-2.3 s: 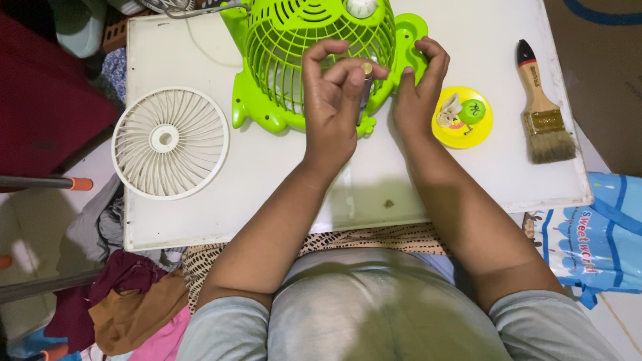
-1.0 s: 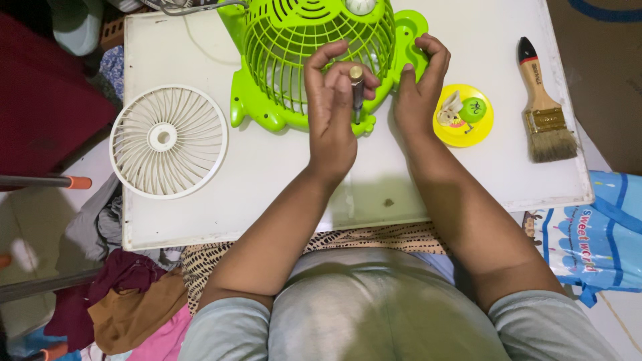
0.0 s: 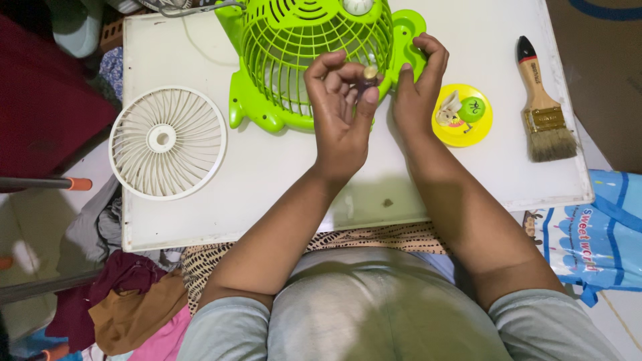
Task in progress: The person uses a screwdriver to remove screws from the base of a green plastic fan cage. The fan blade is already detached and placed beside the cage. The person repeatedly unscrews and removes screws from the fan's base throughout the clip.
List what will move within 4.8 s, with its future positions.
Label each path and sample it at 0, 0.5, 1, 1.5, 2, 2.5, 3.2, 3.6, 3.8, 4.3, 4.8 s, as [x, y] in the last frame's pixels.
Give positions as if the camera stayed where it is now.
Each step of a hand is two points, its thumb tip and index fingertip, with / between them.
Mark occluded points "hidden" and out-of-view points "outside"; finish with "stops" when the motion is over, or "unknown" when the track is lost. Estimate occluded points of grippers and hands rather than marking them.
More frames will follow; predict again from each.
dark screwdriver with gold cap: [366, 83] [365, 101] [368, 94] [362, 91] [368, 80] [367, 94] [368, 82] [376, 83] [373, 82] [375, 87] [364, 95]
left hand: [374, 91]/[343, 59] [381, 103]/[353, 68] [383, 99]/[342, 66] [377, 99]/[338, 59] [360, 90]/[336, 55] [383, 98]/[338, 58] [376, 99]/[347, 62] [372, 102]/[349, 68] [371, 99]/[352, 69] [374, 105]/[344, 68] [375, 106]/[340, 69]

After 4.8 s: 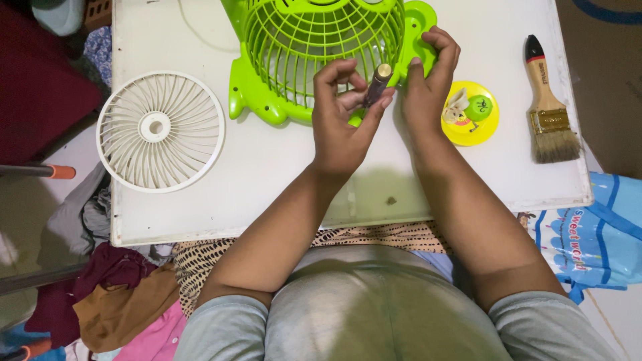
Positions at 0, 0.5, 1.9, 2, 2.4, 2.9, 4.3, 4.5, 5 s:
dark screwdriver with gold cap: [376, 89] [380, 78] [380, 73] [379, 75] [377, 71] [381, 78] [383, 78] [395, 85] [388, 83]
left hand: [386, 101]/[352, 61] [383, 100]/[355, 61] [375, 96]/[357, 63] [382, 101]/[356, 63] [374, 96]/[356, 63] [379, 98]/[351, 60] [373, 102]/[358, 99] [377, 104]/[357, 100] [378, 107]/[362, 97]
right hand: [415, 64]/[424, 39] [415, 65]/[424, 39] [417, 65]/[423, 42] [417, 64]/[424, 42] [416, 64]/[423, 42] [417, 65]/[423, 42] [377, 91]/[377, 72] [373, 92]/[390, 70] [378, 94]/[386, 74]

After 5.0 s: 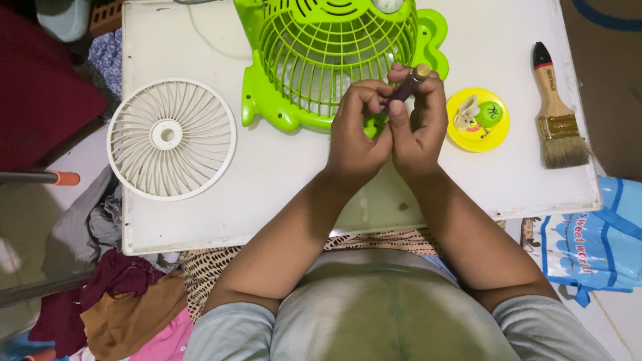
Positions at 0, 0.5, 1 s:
dark screwdriver with gold cap: [404, 90] [411, 96] [445, 87]
left hand: [392, 114]/[378, 104] [373, 104]/[358, 100] [253, 103]/[239, 77]
right hand: [394, 102]/[402, 81] [391, 107]/[408, 89] [432, 98]/[434, 89]

